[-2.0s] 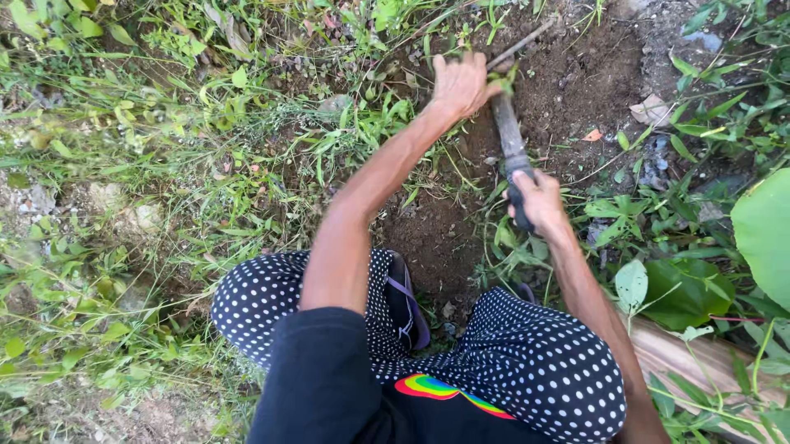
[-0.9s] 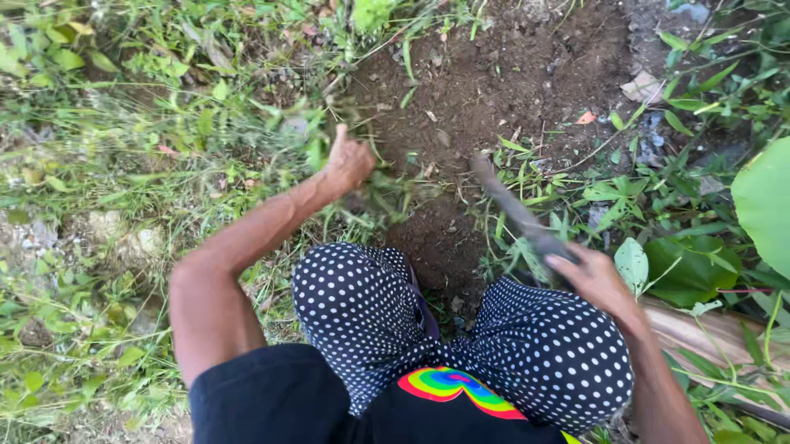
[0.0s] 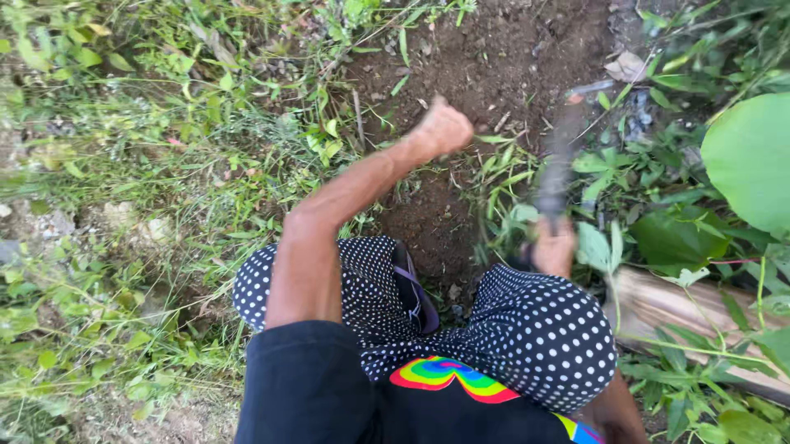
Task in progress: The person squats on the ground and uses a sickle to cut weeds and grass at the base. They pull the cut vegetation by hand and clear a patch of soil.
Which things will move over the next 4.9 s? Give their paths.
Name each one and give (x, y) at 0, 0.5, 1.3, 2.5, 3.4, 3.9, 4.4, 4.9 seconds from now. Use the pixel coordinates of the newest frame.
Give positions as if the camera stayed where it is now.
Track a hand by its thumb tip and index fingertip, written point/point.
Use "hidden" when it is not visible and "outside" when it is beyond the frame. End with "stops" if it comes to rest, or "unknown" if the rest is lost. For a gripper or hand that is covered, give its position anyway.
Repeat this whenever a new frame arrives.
machete with dark handle: (555, 183) (536, 198) (571, 251) (383, 90) (503, 52) outside outside (418, 33)
left hand: (452, 132)/(450, 133) (512, 134)/(522, 125) (518, 146)/(517, 138) (355, 104)/(354, 72) (447, 38)/(449, 17) (430, 60)/(431, 58) (389, 20)/(383, 0) (279, 57)/(280, 60)
right hand: (540, 224)/(544, 220) (553, 247)/(557, 243) (579, 283)/(596, 277) (410, 110)/(422, 109) (523, 55)/(537, 41) outside outside (444, 30)/(449, 31)

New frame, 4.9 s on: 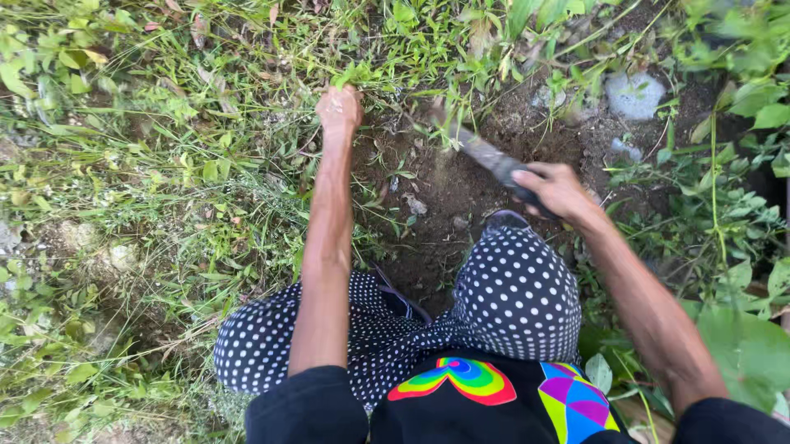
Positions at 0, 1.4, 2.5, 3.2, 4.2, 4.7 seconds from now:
machete with dark handle: (494, 160) (530, 194) (528, 166) (582, 131) (588, 149) (551, 164)
bunch of tall seeding grass: (543, 43) (539, 60) (401, 96) (387, 105) (397, 99) (319, 98)
left hand: (351, 95)/(350, 96) (542, 114)/(548, 100) (494, 125)/(500, 115) (485, 125)/(489, 119) (479, 131)/(481, 124) (401, 148)/(391, 152)
right hand: (518, 174)/(518, 169) (542, 223)/(546, 219) (524, 186)/(547, 178) (554, 183)/(570, 175) (559, 200)/(572, 193) (530, 221)/(540, 211)

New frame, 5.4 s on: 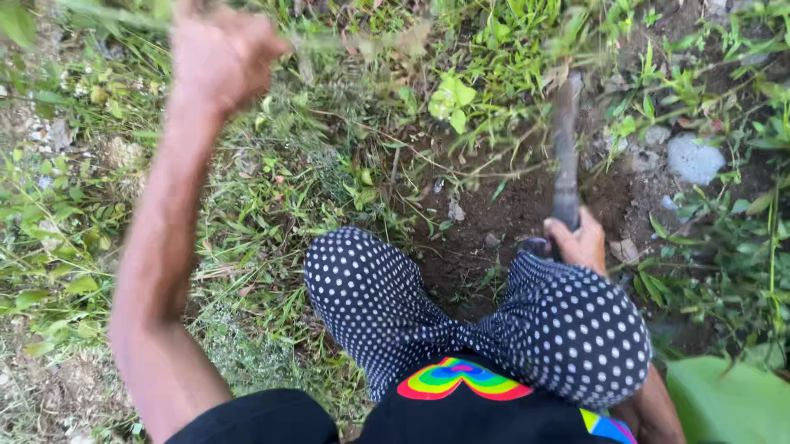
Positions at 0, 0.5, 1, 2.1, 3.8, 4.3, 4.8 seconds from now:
machete with dark handle: (564, 160) (703, 184) (526, 167) (525, 152) (622, 172) (643, 142) (515, 185)
bunch of tall seeding grass: (235, 31) (415, 44) (400, 49) hidden hidden hidden hidden
bunch of long wispy grass: hidden hidden hidden (387, 139) hidden (345, 127) (345, 166)
left hand: (282, 39)/(282, 44) (619, 94)/(693, 54) (403, 40)/(431, 8) (441, 152)/(441, 149) unknown
right hand: (550, 222)/(558, 212) (628, 213)/(649, 203) (529, 238)/(537, 222) (534, 207)/(550, 194) (590, 229)/(593, 222) (572, 206)/(590, 196) (525, 234)/(545, 227)

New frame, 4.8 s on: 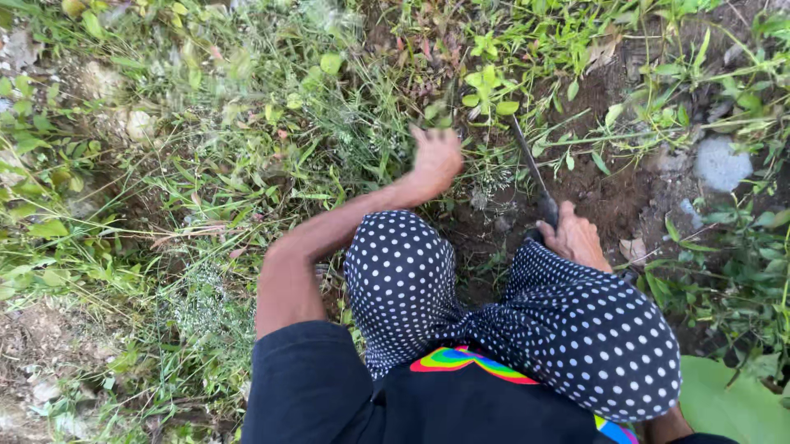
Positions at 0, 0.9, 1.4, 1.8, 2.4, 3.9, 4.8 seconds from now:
machete with dark handle: (536, 176) (550, 184) (545, 192) (626, 215) (632, 155) (514, 185) (522, 183)
bunch of long wispy grass: (370, 142) (404, 151) (382, 147) (378, 124) (378, 124) hidden hidden
bunch of trailing leafy weeds: hidden hidden hidden (591, 132) (591, 132) (338, 153) (320, 160)
left hand: (446, 172)/(447, 149) (476, 151)/(475, 146) (453, 160)/(452, 151) (528, 163)/(495, 125) (599, 153)/(611, 125) (370, 187)/(367, 177) (357, 177)/(344, 150)
right hand: (542, 228)/(562, 222) (557, 235)/(577, 225) (559, 249)/(573, 233) (632, 293)/(646, 269) (597, 232)/(610, 215) (522, 231)/(532, 215) (535, 241)/(547, 225)

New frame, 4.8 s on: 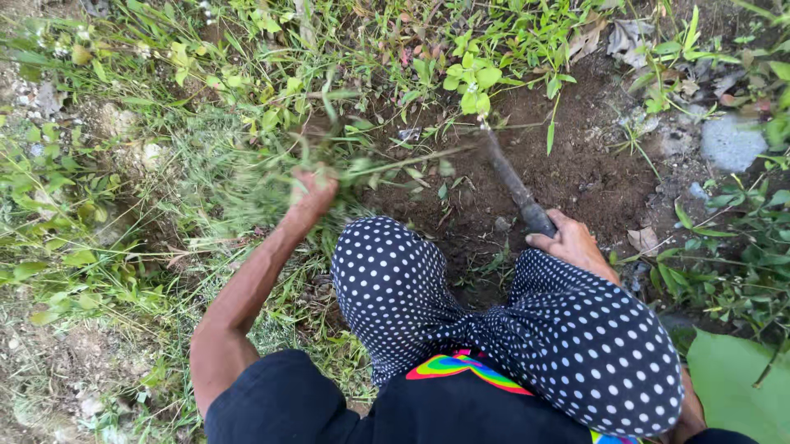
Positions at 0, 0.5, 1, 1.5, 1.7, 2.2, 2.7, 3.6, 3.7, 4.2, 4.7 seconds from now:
machete with dark handle: (513, 183) (522, 182) (562, 157) (500, 170) (503, 190) (565, 184) (553, 154) (561, 168) (537, 131) (522, 159) (513, 105)
bunch of trailing leafy weeds: (309, 179) (258, 178) hidden hidden hidden hidden hidden hidden hidden hidden hidden
small green grass tuft: hidden hidden hidden hidden hidden hidden (531, 5) (531, 5) (531, 5) (502, 59) hidden
broad-leaved weed clump: (474, 81) (474, 81) (474, 81) (474, 81) (474, 81) (474, 81) (474, 81) (474, 81) (474, 81) (474, 81) (481, 51)
left hand: (348, 191)/(332, 165) (500, 133)/(511, 118) (435, 175)/(436, 177) (456, 123)/(455, 94) (451, 130)/(448, 132) (508, 150)/(499, 125) (587, 63)/(587, 45) (495, 78)/(489, 81) (502, 98)/(477, 83) (496, 105)/(491, 110) (478, 81)/(465, 62)
right hand: (531, 241)/(543, 222) (526, 213)/(530, 212) (539, 191)/(542, 191) (515, 217)/(521, 211) (534, 238)/(531, 230) (576, 216)/(567, 209) (563, 171)/(554, 176) (573, 202)/(565, 188) (541, 158)/(536, 152) (542, 192)/(540, 183) (525, 115)/(526, 117)

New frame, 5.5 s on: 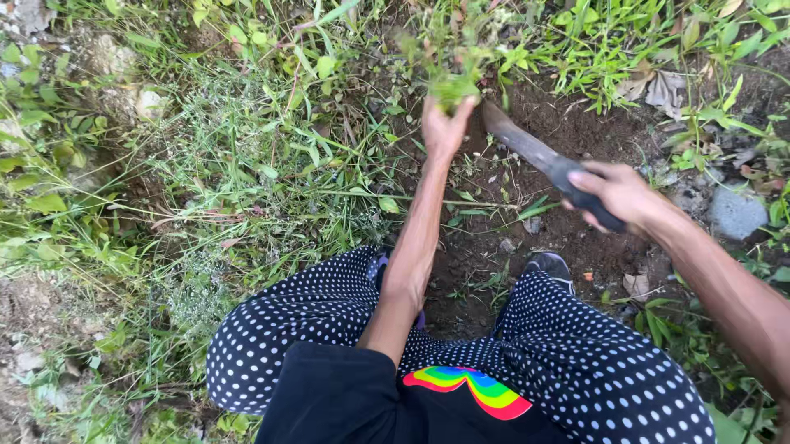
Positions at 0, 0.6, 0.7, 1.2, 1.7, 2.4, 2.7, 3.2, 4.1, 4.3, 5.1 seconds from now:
machete with dark handle: (546, 160) (514, 140) (508, 141) (558, 168) (557, 192) (517, 170) (498, 153) (487, 154) (495, 158) (497, 154) (535, 166)
broad-leaved weed clump: (452, 76) (471, 60) (466, 61) (390, 87) hidden hidden hidden hidden hidden hidden hidden
narrow-bladed grass clump: hidden hidden hidden hidden (488, 95) (436, 65) (437, 72) (407, 74) hidden hidden hidden
small leafy weed tuft: hidden hidden hidden hidden hidden hidden hidden hidden (445, 81) (447, 85) (385, 100)
left hand: (468, 104)/(452, 88) (477, 83)/(471, 82) (471, 81)/(469, 87) (407, 100)/(398, 99) (463, 107)/(470, 93) (440, 85)/(427, 74) (442, 93)/(437, 86) (418, 101)/(405, 95) (436, 98)/(425, 107) (453, 117)/(441, 126) (411, 102)/(399, 101)
right hand: (575, 177)/(562, 171) (529, 167)/(536, 154) (524, 183)/(531, 153) (585, 199)/(578, 192) (582, 213)/(571, 208) (546, 200)/(546, 182) (511, 176)/(510, 174) (511, 185)/(509, 167) (508, 165)/(505, 157) (507, 189)/(510, 164) (558, 188)/(554, 172)

